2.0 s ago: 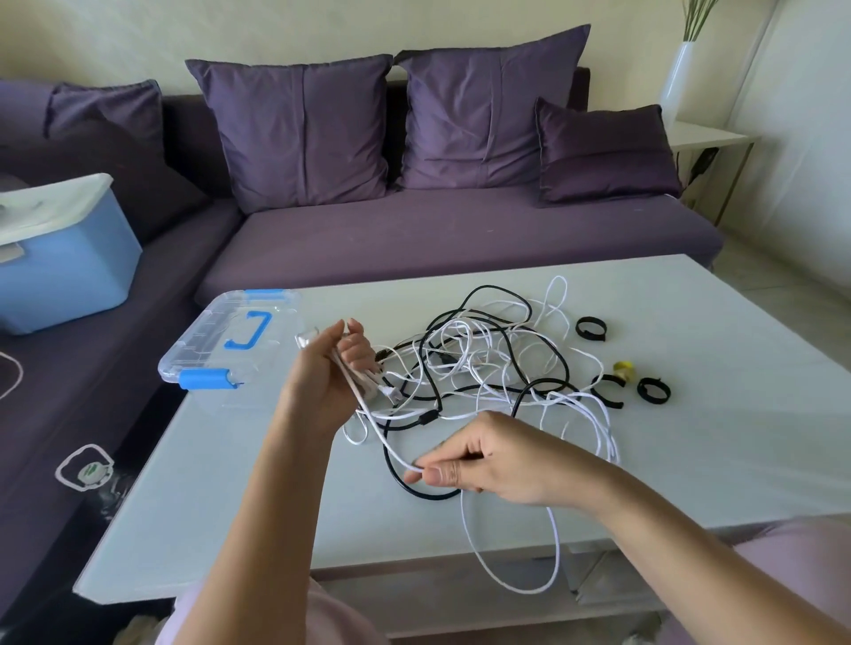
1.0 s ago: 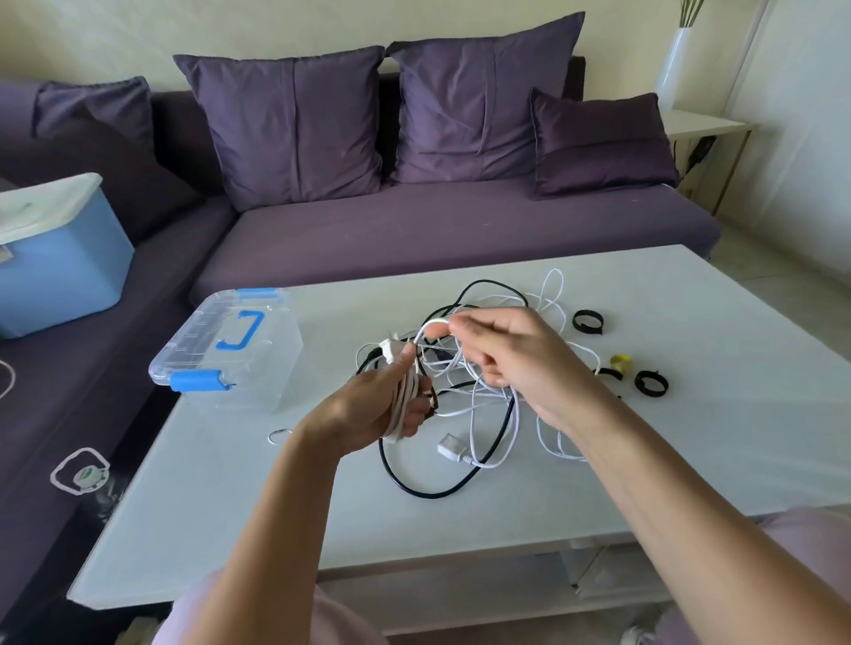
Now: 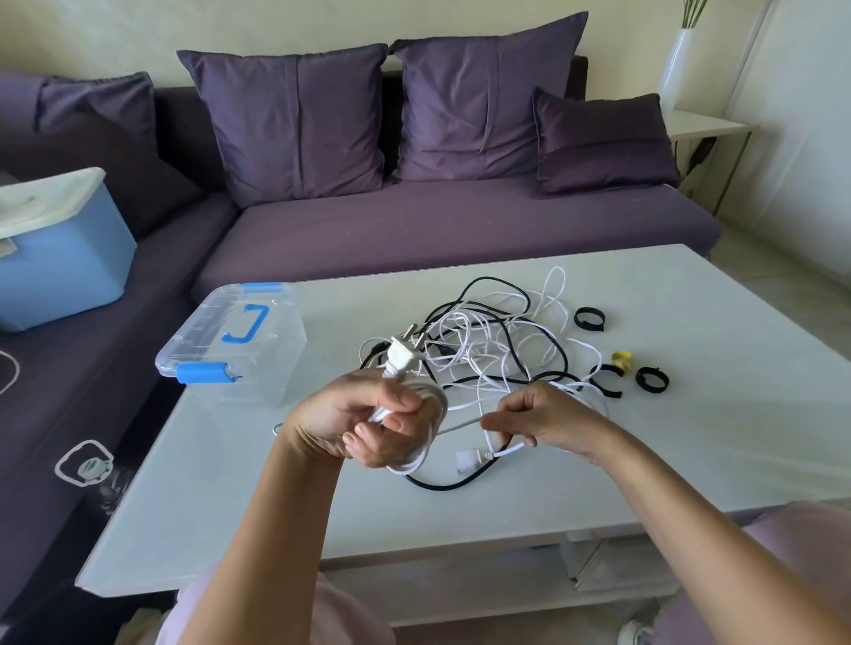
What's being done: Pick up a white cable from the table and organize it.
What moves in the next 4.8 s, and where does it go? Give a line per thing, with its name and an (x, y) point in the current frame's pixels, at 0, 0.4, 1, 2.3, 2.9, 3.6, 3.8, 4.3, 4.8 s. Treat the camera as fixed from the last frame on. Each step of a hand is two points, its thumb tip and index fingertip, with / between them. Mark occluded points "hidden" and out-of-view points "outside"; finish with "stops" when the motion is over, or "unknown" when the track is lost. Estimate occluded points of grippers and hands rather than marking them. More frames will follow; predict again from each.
white power cable with plug: (415, 406) (425, 385) (399, 369) (436, 446) (495, 352) (432, 367) (438, 368) (464, 383) (482, 395)
black velcro cable tie: (605, 380) (605, 380) (605, 380) (605, 380) (605, 380) (603, 378) (603, 371) (535, 373) (526, 373)
left hand: (440, 407)/(408, 416) (453, 361)/(444, 416) (404, 325)/(409, 343) (445, 475)/(433, 471) (489, 339)/(494, 360) (420, 347)/(417, 371) (419, 352)/(421, 373) (452, 360)/(442, 380) (484, 378)/(467, 380)
right hand: (473, 426)/(500, 447) (482, 329)/(498, 360) (418, 406)/(396, 420) (447, 460)/(448, 466) (483, 360)/(477, 363) (599, 379)/(603, 371) (602, 385)/(608, 390) (543, 388)/(540, 384) (500, 400)/(508, 393)

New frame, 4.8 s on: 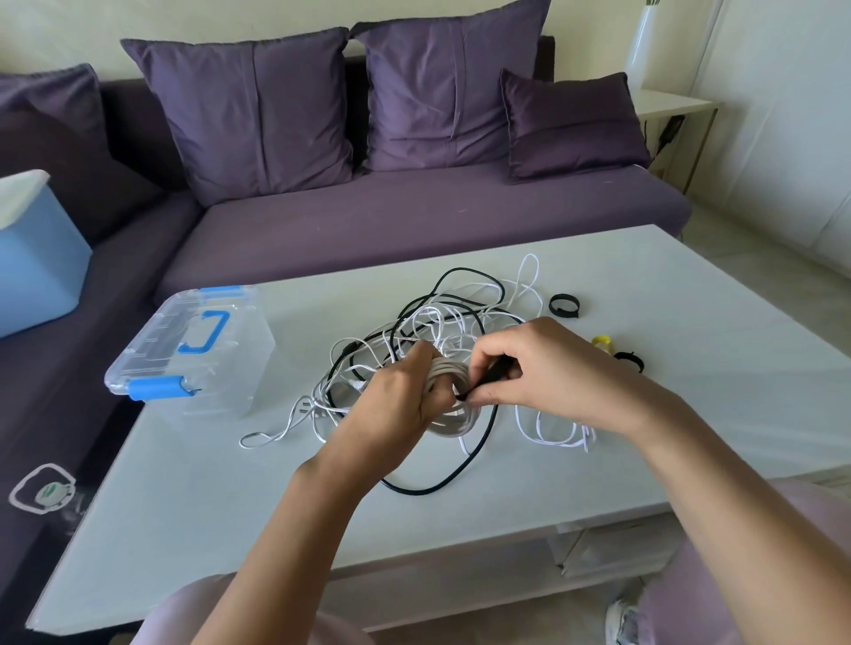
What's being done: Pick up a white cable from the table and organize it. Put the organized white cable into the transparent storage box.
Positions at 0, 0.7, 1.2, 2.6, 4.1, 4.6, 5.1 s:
white power cable with plug: (449, 396) (443, 371) (447, 387) (457, 398) (384, 425) (252, 364) (64, 391)
black velcro cable tie: (489, 375) (458, 329) (466, 354) (457, 356) (372, 368) (232, 319) (31, 370)
left hand: (450, 380)/(434, 381) (452, 361)/(449, 324) (436, 349)/(450, 339) (460, 367)/(426, 377) (376, 400)/(336, 409) (263, 379)/(296, 364) (78, 394)/(84, 400)
right hand: (468, 401)/(475, 394) (469, 363)/(480, 366) (455, 350)/(469, 350) (459, 343)/(454, 343) (354, 353)/(361, 416) (216, 303)/(259, 332) (185, 394)/(170, 361)

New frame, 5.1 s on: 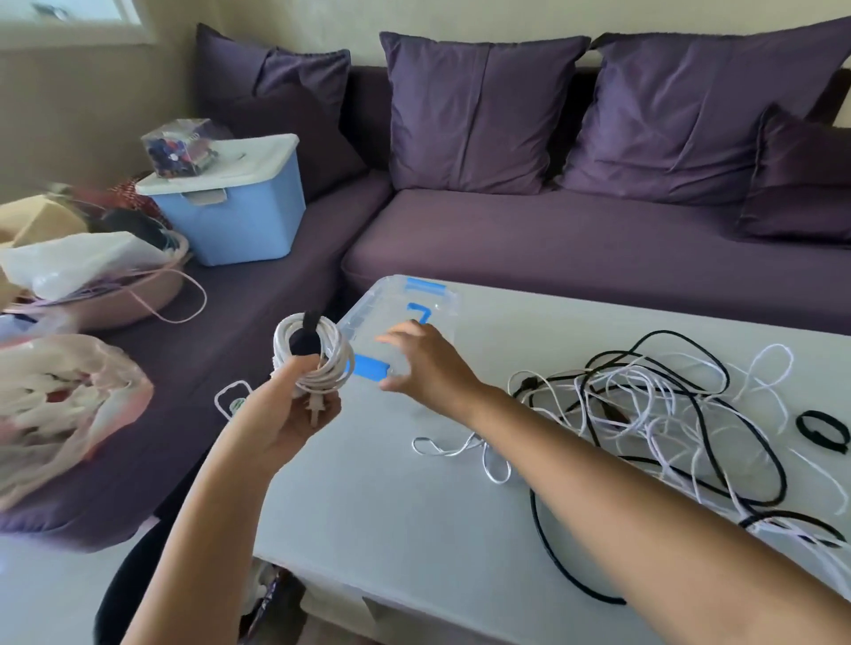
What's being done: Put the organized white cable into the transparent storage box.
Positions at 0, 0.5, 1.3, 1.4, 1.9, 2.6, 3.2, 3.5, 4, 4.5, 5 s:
white power cable with plug: (312, 354) (311, 345) (308, 340) (306, 341) (294, 343) (293, 344) (294, 333) (288, 325) (310, 318) (385, 377) (413, 373)
black velcro cable tie: (307, 334) (301, 326) (299, 323) (298, 322) (284, 326) (285, 328) (285, 316) (277, 306) (305, 296) hidden hidden
clear lid with blue handle: (396, 319) (396, 319) (396, 319) (396, 319) (385, 335) (394, 340) (390, 343) (387, 338) (446, 261) (501, 314) (480, 321)
transparent storage box with blue latches: (395, 339) (395, 339) (395, 339) (395, 339) (385, 360) (391, 366) (386, 367) (378, 370) (380, 363) stops
left hand: (320, 359)/(324, 367) (315, 342)/(331, 352) (318, 346)/(325, 351) (318, 344)/(323, 349) (304, 345)/(316, 347) (307, 346)/(319, 340) (304, 336)/(320, 332) (298, 327)/(320, 322) (324, 317)/(328, 336) (355, 365)/(361, 345) (424, 368)/(408, 387)
right hand: (386, 383)/(379, 345) (393, 389)/(366, 361) (397, 305)/(403, 280) (396, 307)/(409, 285) (414, 285)/(426, 282) (402, 307)/(428, 302) (408, 299)/(431, 292) (408, 290)/(420, 292) (504, 257)/(507, 257) (542, 328)/(545, 323) (522, 333)/(523, 330)

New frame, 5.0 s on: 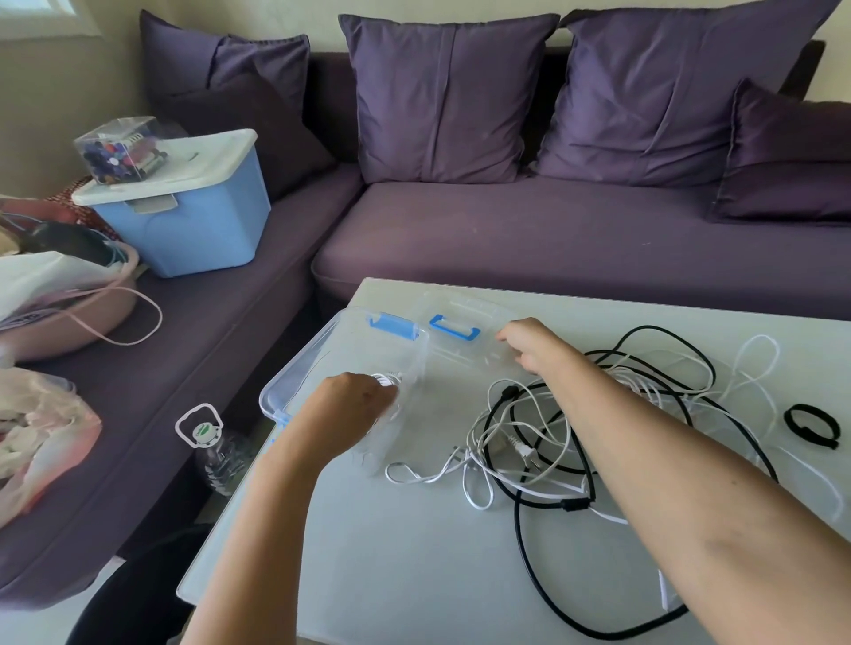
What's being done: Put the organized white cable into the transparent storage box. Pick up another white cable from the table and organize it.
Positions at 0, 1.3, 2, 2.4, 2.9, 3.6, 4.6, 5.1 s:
clear lid with blue handle: (456, 328) (479, 337) stops
white cable with socket end: hidden (827, 593) outside outside outside (811, 528) (792, 534) outside
tangle of black and white cables: (565, 446) (611, 443) (610, 427) (659, 439) (612, 403) (629, 445) (638, 444) (593, 434)
left hand: (395, 390)/(378, 412) (720, 609)/(691, 565) (609, 479)/(567, 472) outside (676, 370)/(639, 290) (699, 433)/(686, 349) (705, 437)/(677, 327) (624, 433)/(617, 364)
right hand: (502, 338)/(504, 334) outside/(841, 563) outside outside outside (765, 451)/(766, 445) (737, 435)/(736, 430) outside

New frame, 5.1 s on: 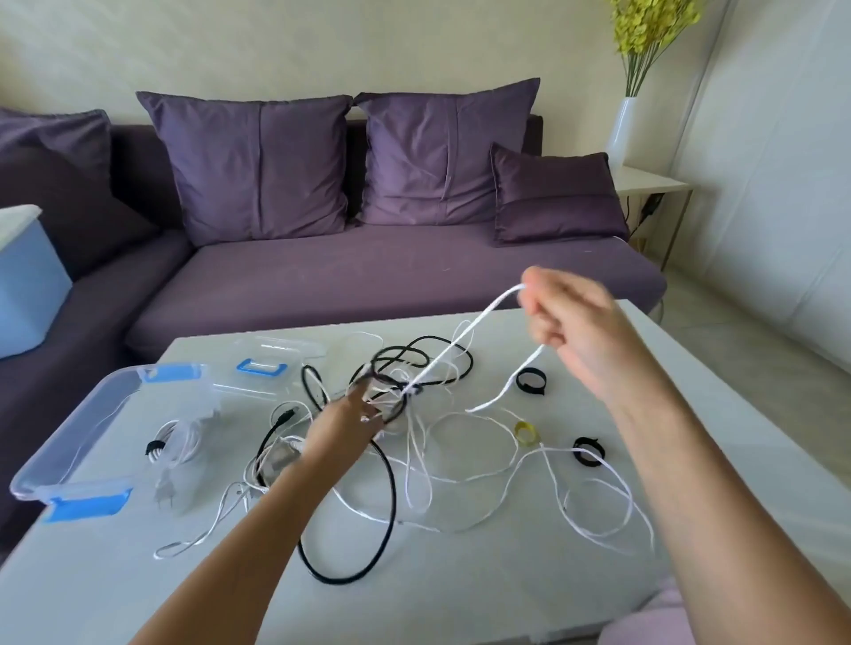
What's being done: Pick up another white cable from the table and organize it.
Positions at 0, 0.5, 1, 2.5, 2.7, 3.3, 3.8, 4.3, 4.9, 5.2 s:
white cable with socket end: (492, 386) (510, 464) (453, 461) (519, 323) (460, 377) (376, 454) (412, 473) (402, 408) (357, 450) (385, 488)
tangle of black and white cables: (359, 426) (356, 427) (353, 430) (393, 430) stops
left hand: (381, 418)/(370, 364) (403, 427)/(379, 364) (421, 434)/(421, 411) (453, 410)/(435, 445) (435, 408)/(431, 430) (339, 360)/(370, 355) (427, 453)/(432, 484) (397, 389)/(418, 410) (352, 378)/(377, 372) (409, 428)/(410, 473)
right hand: (517, 271)/(533, 314) (535, 365)/(525, 344) (404, 377)/(416, 412) (553, 282)/(542, 315) (522, 330)/(514, 352) (405, 474)/(403, 475) (423, 459)/(427, 462) (532, 356)/(523, 357) (391, 499)/(397, 505) (404, 492)/(430, 494)

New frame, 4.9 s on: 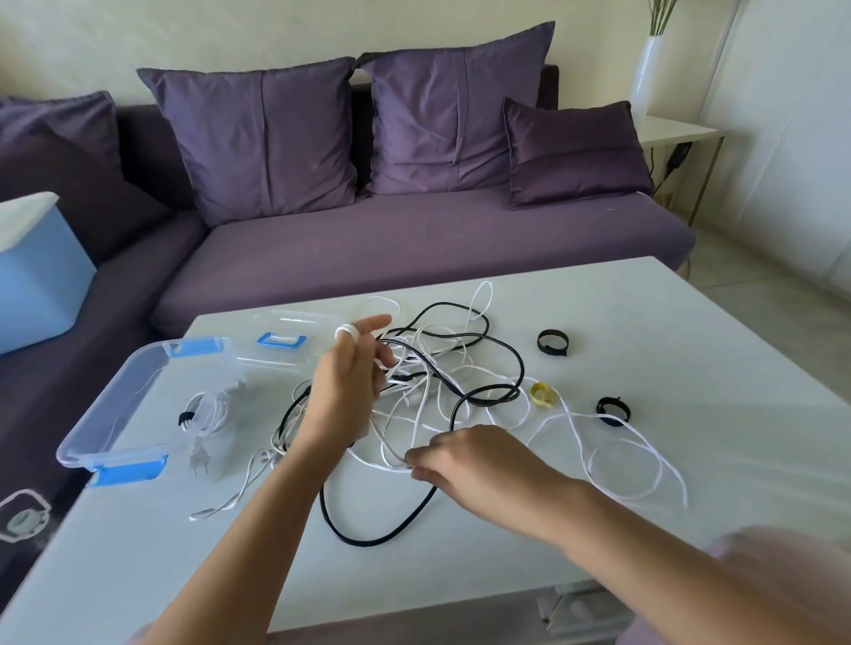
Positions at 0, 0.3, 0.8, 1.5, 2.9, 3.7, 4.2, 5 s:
white cable with socket end: (379, 412) (409, 448) (407, 398) (375, 394) (344, 401) (412, 408) (373, 397) (429, 428)
yellow velcro cable tie: (543, 395) (543, 395) (543, 395) hidden (508, 452) (582, 376) stops
left hand: (370, 342)/(395, 335) (430, 390)/(433, 433) (423, 360)/(394, 382) (367, 344)/(389, 349) (365, 341)/(325, 375) (428, 366)/(417, 388) (354, 342)/(357, 332) (455, 399)/(428, 439)
right hand: (416, 459)/(421, 464) (428, 449)/(454, 452) (547, 317)/(527, 313) (422, 455)/(434, 459) (503, 464)/(503, 438) (486, 355)/(471, 355) (428, 435)/(414, 430) (510, 355)/(511, 356)

